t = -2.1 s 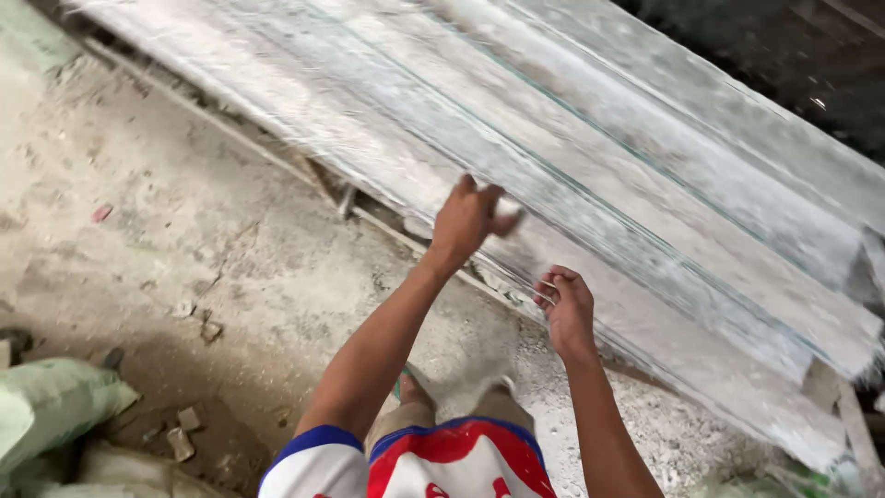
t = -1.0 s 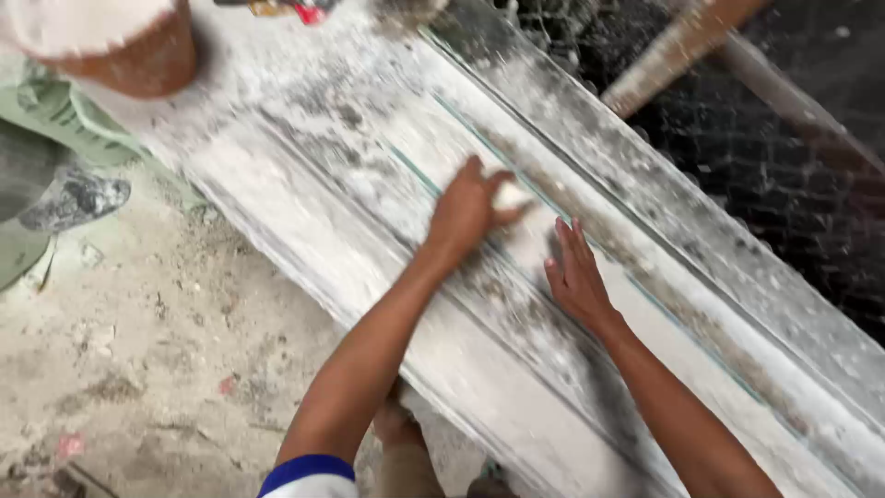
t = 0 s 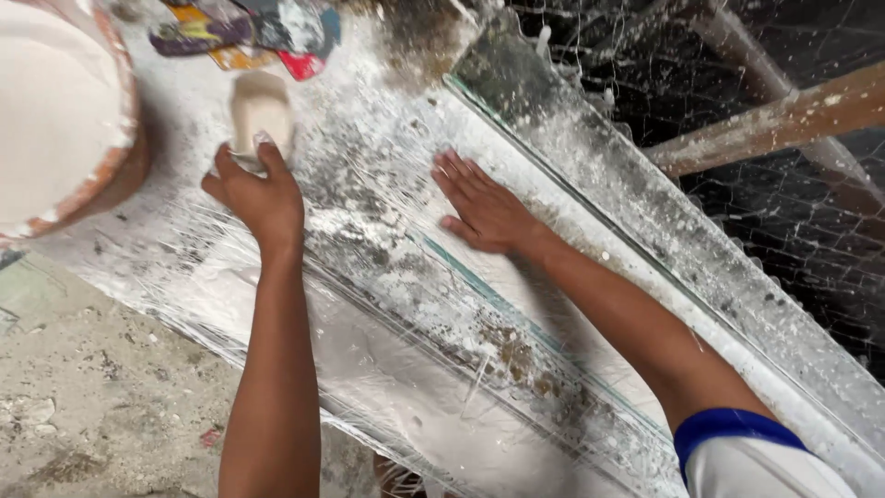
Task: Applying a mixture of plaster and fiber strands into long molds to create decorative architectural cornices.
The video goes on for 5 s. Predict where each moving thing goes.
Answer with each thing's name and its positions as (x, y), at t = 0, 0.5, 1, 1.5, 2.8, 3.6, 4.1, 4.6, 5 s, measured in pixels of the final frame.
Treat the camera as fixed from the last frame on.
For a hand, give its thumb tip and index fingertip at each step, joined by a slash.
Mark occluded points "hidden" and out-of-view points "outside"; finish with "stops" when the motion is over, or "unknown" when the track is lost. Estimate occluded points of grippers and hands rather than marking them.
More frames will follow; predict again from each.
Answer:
small white plastic scoop: (261, 116) (406, 344) stops
left hand: (265, 147)/(219, 141) (424, 366)/(390, 338) outside outside outside outside outside outside outside
right hand: (439, 218)/(437, 166) (549, 271)/(541, 220) (724, 381)/(713, 339) (837, 471)/(821, 429) outside outside outside outside/(863, 489) (773, 480)/(796, 443)

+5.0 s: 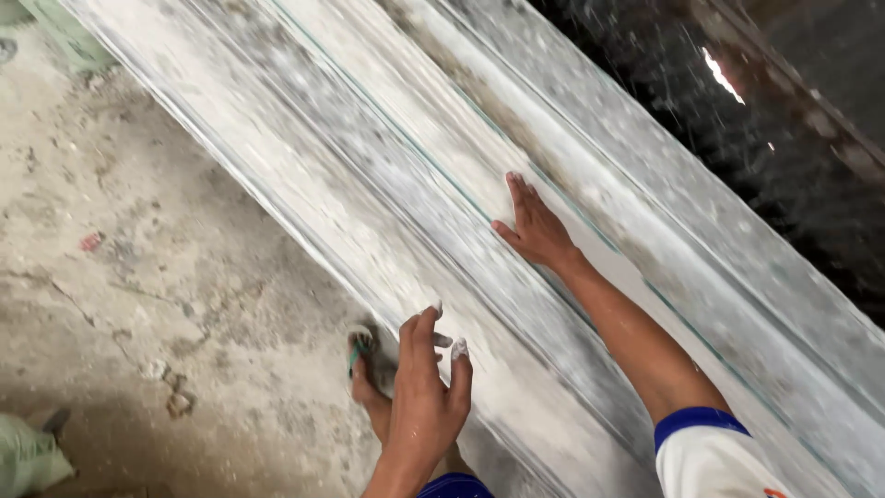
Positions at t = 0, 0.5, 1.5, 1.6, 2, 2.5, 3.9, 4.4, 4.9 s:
left hand: (460, 350)/(434, 304) (292, 187)/(268, 150) (93, 49)/(78, 24) (92, 45)/(73, 20) (87, 32)/(76, 14) (89, 35)/(77, 19) (98, 41)/(81, 30) (120, 44)/(93, 18) (278, 168)/(248, 134)
right hand: (495, 221)/(512, 173) (367, 91)/(385, 42) outside outside outside outside (138, 4)/outside (170, 7)/outside (357, 170)/(362, 137)

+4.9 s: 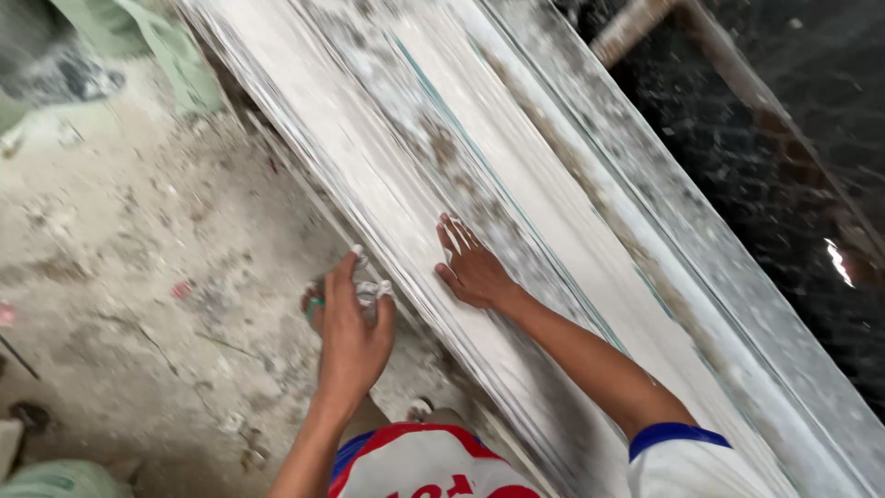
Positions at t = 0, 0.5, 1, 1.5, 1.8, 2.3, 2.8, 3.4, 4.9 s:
left hand: (386, 305)/(355, 263) (476, 484)/(447, 446) outside outside outside outside outside outside outside
right hand: (439, 271)/(443, 232) (526, 393)/(523, 354) outside/(625, 468) outside outside outside outside outside (488, 395)/(501, 351)

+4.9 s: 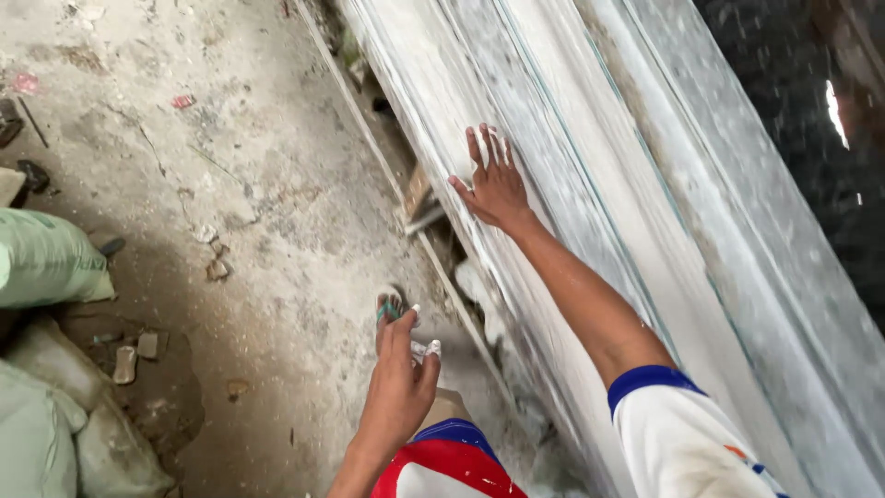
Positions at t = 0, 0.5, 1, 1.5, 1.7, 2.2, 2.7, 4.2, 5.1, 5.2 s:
left hand: (432, 351)/(413, 311) (365, 138)/(349, 106) outside outside outside outside outside outside (353, 8)/(356, 37) (357, 18)/(359, 46)
right hand: (450, 178)/(475, 127) outside outside outside outside outside outside outside outside/(318, 32) outside/(318, 36)

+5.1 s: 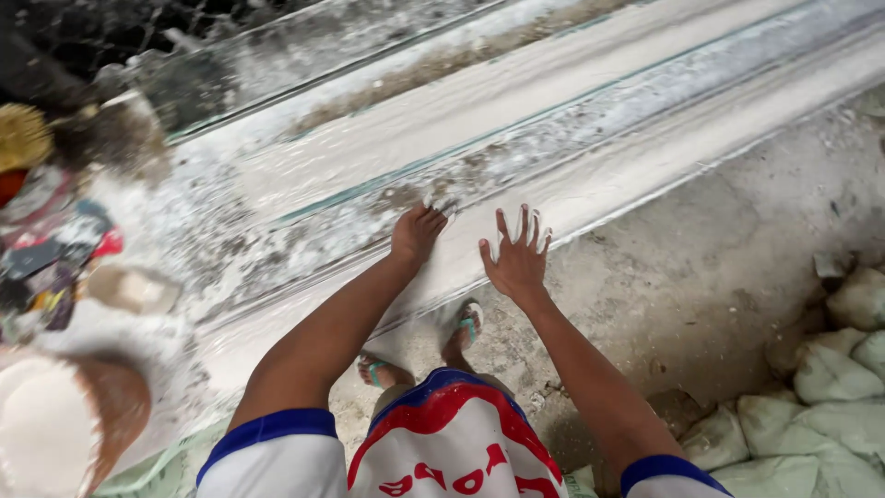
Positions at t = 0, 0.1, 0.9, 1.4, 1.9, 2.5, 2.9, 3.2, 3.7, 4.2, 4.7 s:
left hand: (419, 207)/(436, 205) (430, 200)/(444, 200) (524, 196)/(540, 176) (617, 146)/(629, 127) (699, 68)/(708, 50) outside outside outside outside outside outside
right hand: (481, 241)/(500, 208) (483, 239)/(505, 207) (560, 198)/(578, 168) (688, 131)/(697, 103) (811, 44)/(821, 11) outside outside outside outside outside outside

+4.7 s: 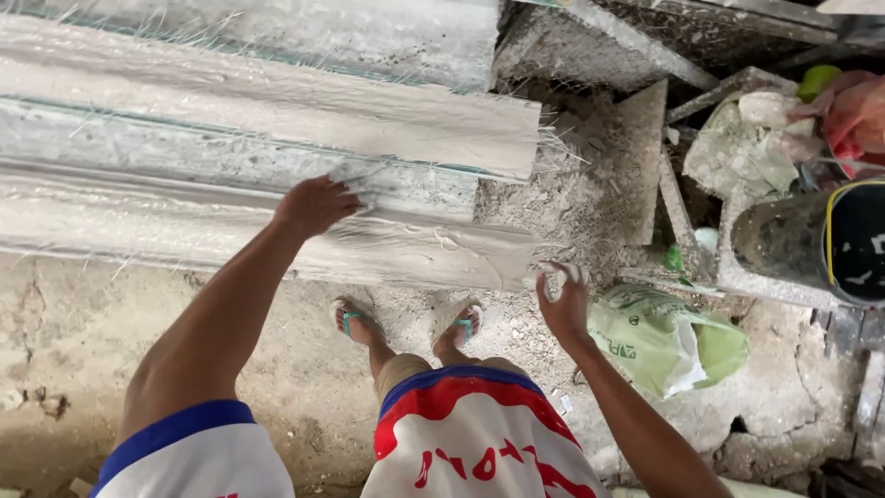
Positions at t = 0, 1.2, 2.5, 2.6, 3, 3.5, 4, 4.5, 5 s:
left hand: (332, 213)/(354, 203) (510, 278)/(517, 249) (496, 295)/(484, 264) (496, 296)/(485, 264) (462, 323)/(447, 297) (451, 309)/(431, 287) (392, 285)/(370, 272) (340, 274)/(316, 263) (280, 273)/(258, 265)
right hand: (538, 275)/(543, 262) (525, 260)/(520, 260) (507, 269)/(511, 252) (508, 267)/(526, 237) (513, 280)/(513, 242) (467, 282)/(447, 241) (389, 264)/(355, 235) (332, 253)/(299, 229) (262, 254)/(223, 231)

